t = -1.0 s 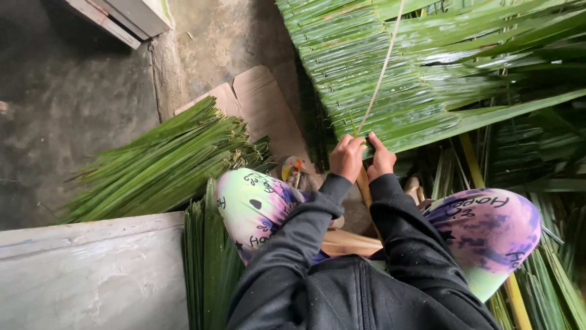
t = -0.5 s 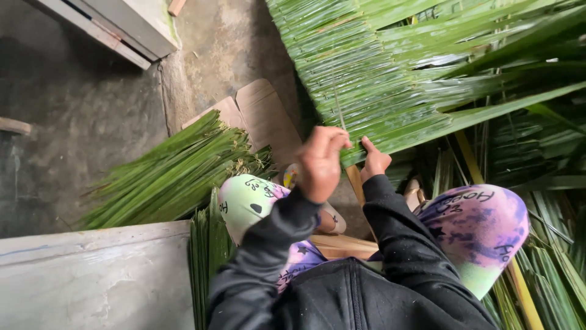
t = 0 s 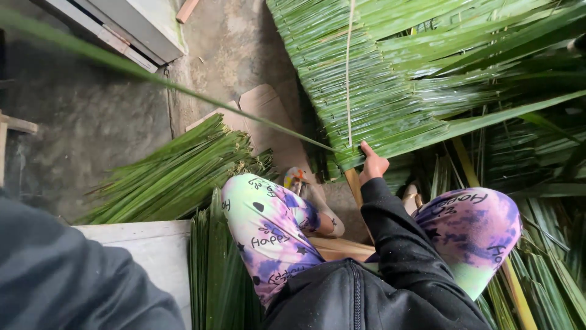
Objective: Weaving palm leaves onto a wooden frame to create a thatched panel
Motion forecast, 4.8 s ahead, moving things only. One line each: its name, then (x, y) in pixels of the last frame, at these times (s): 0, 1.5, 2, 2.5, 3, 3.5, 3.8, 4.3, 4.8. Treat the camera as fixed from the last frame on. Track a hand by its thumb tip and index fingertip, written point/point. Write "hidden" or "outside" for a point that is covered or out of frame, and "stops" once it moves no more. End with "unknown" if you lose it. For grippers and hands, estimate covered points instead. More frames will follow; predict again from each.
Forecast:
long thin binding strip: (247, 116) (333, 120) (341, 137) (358, 202) (368, 200) (409, 240) (394, 189) (386, 222) (397, 202)
left hand: (187, 54)/(219, 65) (354, 126)/(357, 121) (358, 177)/(355, 184) (439, 307)/(442, 285) (448, 276)/(473, 277) (405, 221)/(398, 204) (352, 117)/(352, 114) (315, 115)/(311, 115) (323, 136)/(325, 134)
right hand: (360, 139)/(370, 150) (379, 131)/(378, 138) (353, 144)/(356, 154) (354, 145)/(355, 147) (355, 146)/(356, 150) (360, 146)/(364, 156) (353, 143)/(356, 149) (350, 143)/(354, 151) (348, 144)/(351, 150)

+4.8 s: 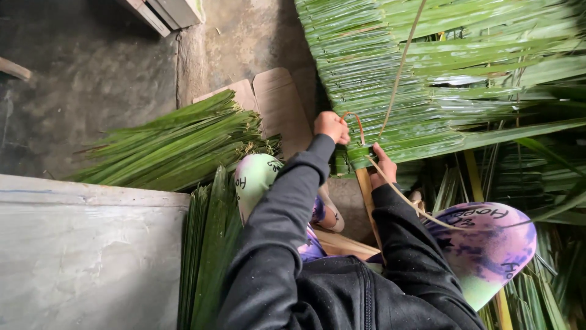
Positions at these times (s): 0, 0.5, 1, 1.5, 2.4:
long thin binding strip: (412, 205) (408, 219) (413, 211) (413, 219) (411, 213)
left hand: (346, 129)/(349, 127) (351, 137)/(347, 135) (353, 141)/(346, 141) (357, 144)/(350, 144) (349, 136)/(353, 137)

